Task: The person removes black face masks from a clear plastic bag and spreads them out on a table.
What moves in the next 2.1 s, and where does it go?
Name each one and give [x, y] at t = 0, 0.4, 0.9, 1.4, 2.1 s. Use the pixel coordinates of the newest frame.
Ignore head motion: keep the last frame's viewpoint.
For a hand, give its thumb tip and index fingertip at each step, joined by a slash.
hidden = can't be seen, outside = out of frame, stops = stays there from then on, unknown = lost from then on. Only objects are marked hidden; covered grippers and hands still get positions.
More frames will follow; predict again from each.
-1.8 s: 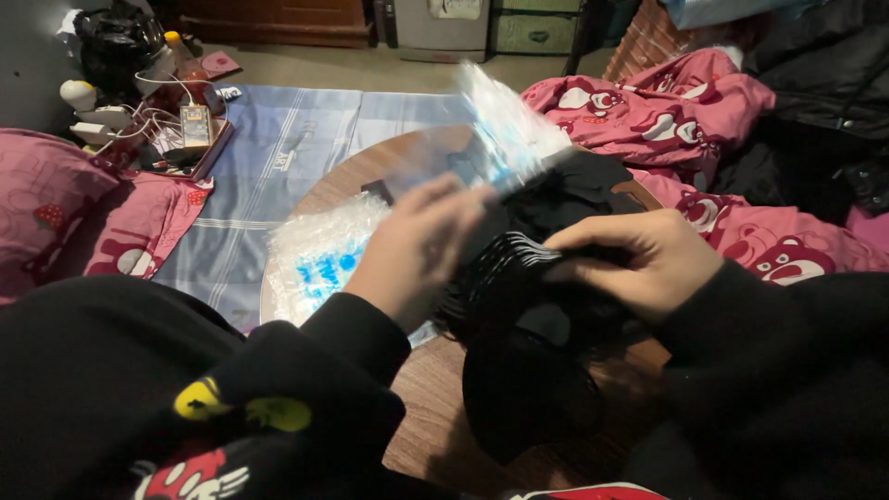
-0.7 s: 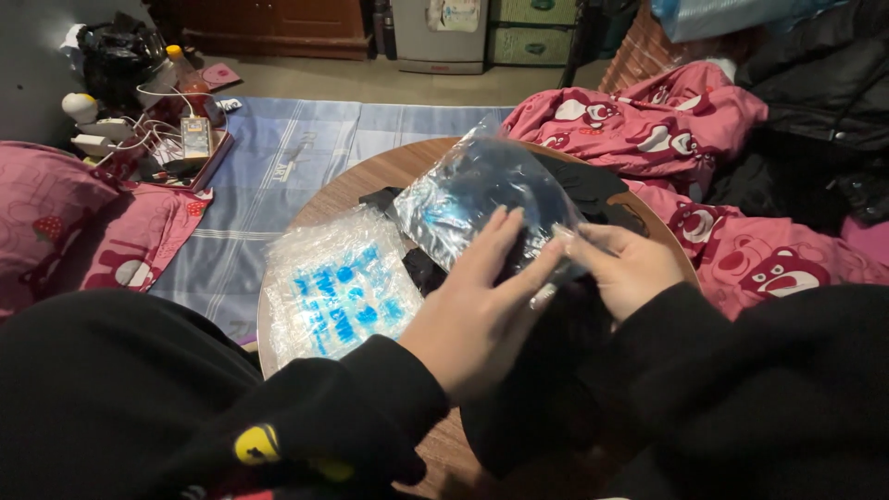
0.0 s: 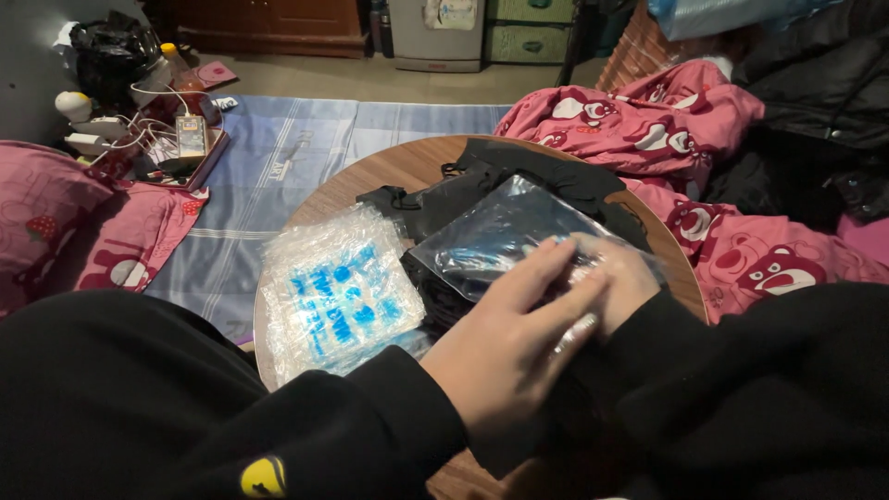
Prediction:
clear plastic bag: [521, 243] [566, 250] [571, 276] [456, 188] [555, 245]
stack of black face masks: [569, 319] [560, 284] [543, 283] [451, 202] [552, 255]
left hand: [578, 334]/[608, 279] [594, 345]/[589, 274] [513, 245]/[504, 268] [395, 194]/[437, 208] [506, 226]/[496, 277]
right hand: [568, 265]/[544, 242] [575, 252]/[569, 235] [559, 274]/[568, 247] [666, 155]/[602, 201] [597, 193]/[583, 208]

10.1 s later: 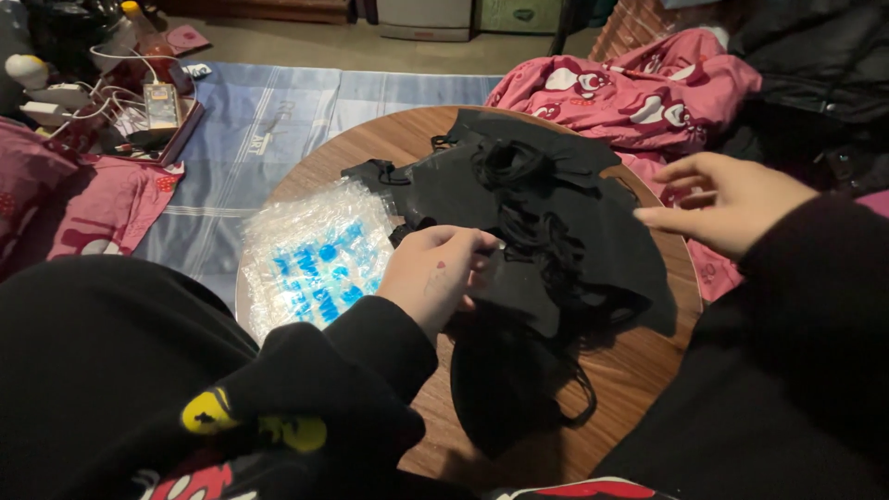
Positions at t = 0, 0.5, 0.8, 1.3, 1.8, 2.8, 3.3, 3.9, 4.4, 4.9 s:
black face mask: [611, 247] [611, 247] [605, 236] [608, 236] [608, 239] [567, 261] [555, 257] [527, 246] [510, 242] [477, 216]
black face mask: hidden hidden hidden hidden hidden hidden hidden [613, 241] [606, 241] [584, 229]
left hand: [477, 237]/[497, 249] [481, 249]/[501, 262] [483, 254]/[500, 269] [487, 257]/[510, 268] [491, 259]/[511, 270] [517, 246]/[516, 273] [535, 247]/[568, 271] [500, 231]/[532, 247] [490, 233]/[517, 251] [471, 214]/[493, 246]
right hand: [647, 225]/[667, 189] [613, 238]/[647, 211] [618, 261]/[659, 231] [621, 260]/[661, 224] [620, 264]/[654, 231] [597, 226]/[592, 196] [590, 223]/[577, 207] [624, 271]/[649, 242] [618, 274]/[651, 241] [631, 203]/[640, 191]

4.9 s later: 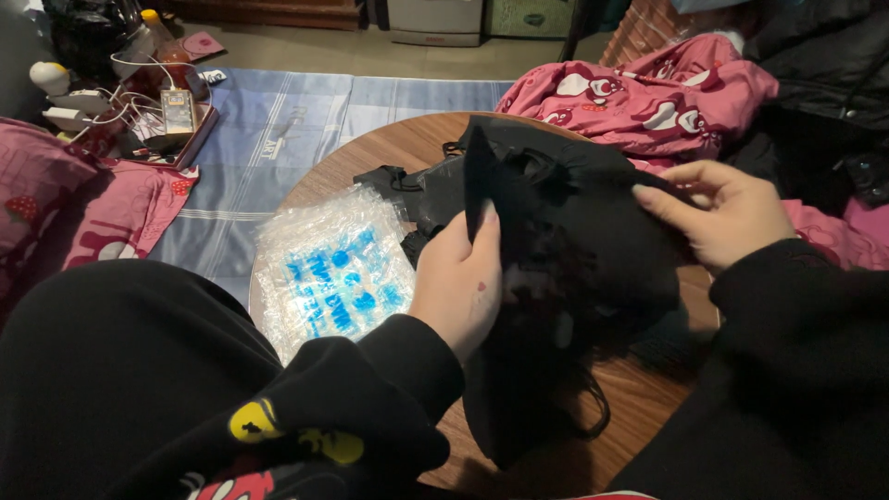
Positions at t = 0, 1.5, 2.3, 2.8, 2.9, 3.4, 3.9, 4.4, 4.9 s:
black face mask: [597, 229] [566, 258] [555, 253] [520, 235] [519, 236] [519, 234] [518, 232] [519, 233] [490, 220]
black face mask: hidden hidden hidden [620, 243] [619, 244] [618, 245] [614, 239] [613, 239] [609, 198]
left hand: [487, 214]/[508, 246] [554, 242]/[571, 285] [530, 238]/[546, 282] [493, 217]/[520, 251] [492, 217]/[519, 252] [494, 217]/[515, 257] [492, 214]/[515, 250] [494, 214]/[516, 249] [472, 200]/[494, 251]
right hand: [645, 204]/[654, 192] [570, 218]/[568, 199] [572, 252]/[586, 245] [638, 286]/[665, 247] [637, 288]/[669, 246] [644, 265]/[676, 237] [653, 245]/[674, 224] [652, 246]/[669, 227] [673, 181]/[689, 174]

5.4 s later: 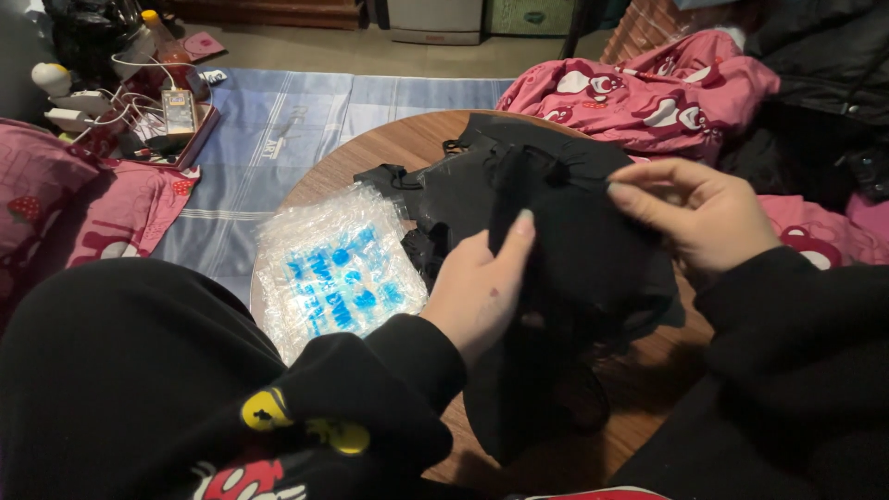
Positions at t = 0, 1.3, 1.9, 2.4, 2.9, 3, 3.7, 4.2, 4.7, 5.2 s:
black face mask: [583, 236] [563, 254] [523, 233] [511, 224] hidden hidden hidden hidden hidden hidden
black face mask: hidden hidden [620, 241] [696, 137] [593, 232] [586, 232] [571, 255] [563, 258] [558, 270] [555, 285]
left hand: [523, 219]/[536, 263] [559, 232]/[566, 283] [496, 210]/[523, 240] [484, 201]/[513, 235] [532, 224]/[553, 257] [526, 221]/[548, 262] [554, 233]/[571, 271] [553, 238]/[569, 282] [551, 254]/[556, 292] [554, 257]/[552, 300]
right hand: [626, 199]/[619, 180] [562, 248]/[566, 223] [632, 280]/[664, 226] [740, 141]/[740, 136] [615, 200]/[629, 142] [618, 193]/[631, 150] [585, 212]/[579, 180] [572, 223]/[561, 198] [570, 226]/[561, 183] [553, 245]/[538, 188]

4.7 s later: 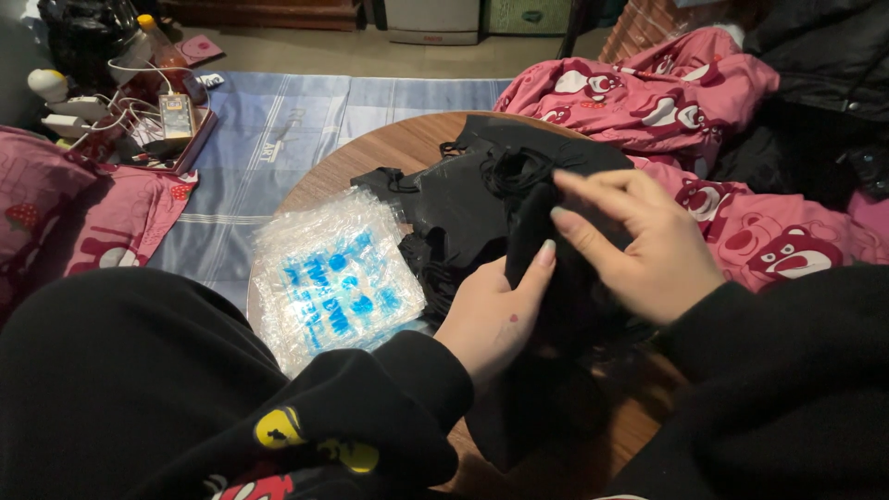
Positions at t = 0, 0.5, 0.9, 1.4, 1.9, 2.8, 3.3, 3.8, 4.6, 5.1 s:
black face mask: [556, 271] [552, 286] [518, 225] [535, 243] [543, 244] [547, 247] [544, 246] [541, 250] stops
black face mask: hidden hidden hidden [606, 227] [608, 221] [725, 159] [617, 231] [604, 236] [589, 252] [580, 261]
left hand: [548, 254]/[554, 293] [552, 258]/[550, 301] [486, 193]/[504, 228] [514, 266]/[517, 230] [524, 270]/[533, 242] [546, 262]/[541, 276] [545, 260]/[537, 285] [547, 264]/[543, 286] [558, 258]/[549, 294] [554, 254]/[548, 280]
right hand: [567, 226]/[558, 182] [550, 246]/[534, 189] [600, 231]/[597, 207] [609, 264]/[639, 234] [621, 245]/[653, 230] [835, 110]/[802, 124] [657, 154]/[648, 171] [642, 168]/[634, 177] [604, 198]/[607, 197] [577, 213]/[566, 178]

